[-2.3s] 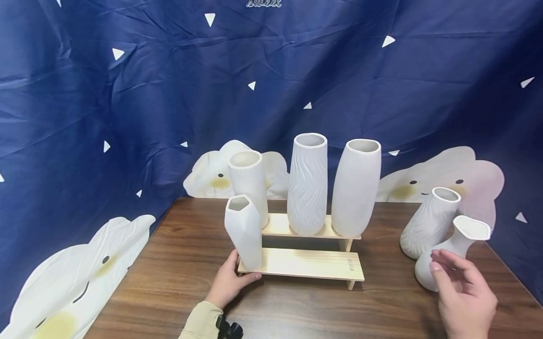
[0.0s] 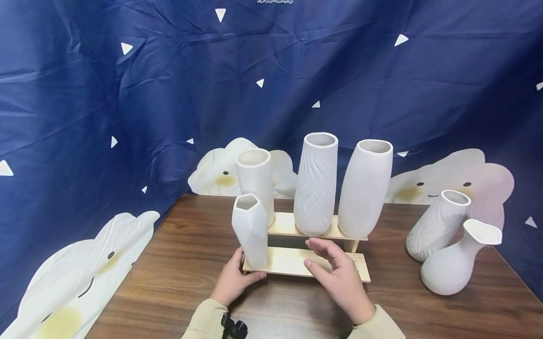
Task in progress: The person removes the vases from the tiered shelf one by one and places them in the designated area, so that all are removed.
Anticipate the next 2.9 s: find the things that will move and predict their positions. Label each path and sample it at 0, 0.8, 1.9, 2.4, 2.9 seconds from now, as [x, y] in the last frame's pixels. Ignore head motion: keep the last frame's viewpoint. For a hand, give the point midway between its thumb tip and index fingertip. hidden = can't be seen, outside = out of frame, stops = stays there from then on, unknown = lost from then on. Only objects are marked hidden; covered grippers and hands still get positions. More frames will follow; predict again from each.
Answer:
right hand: [312, 252] [281, 244] [264, 237] stops

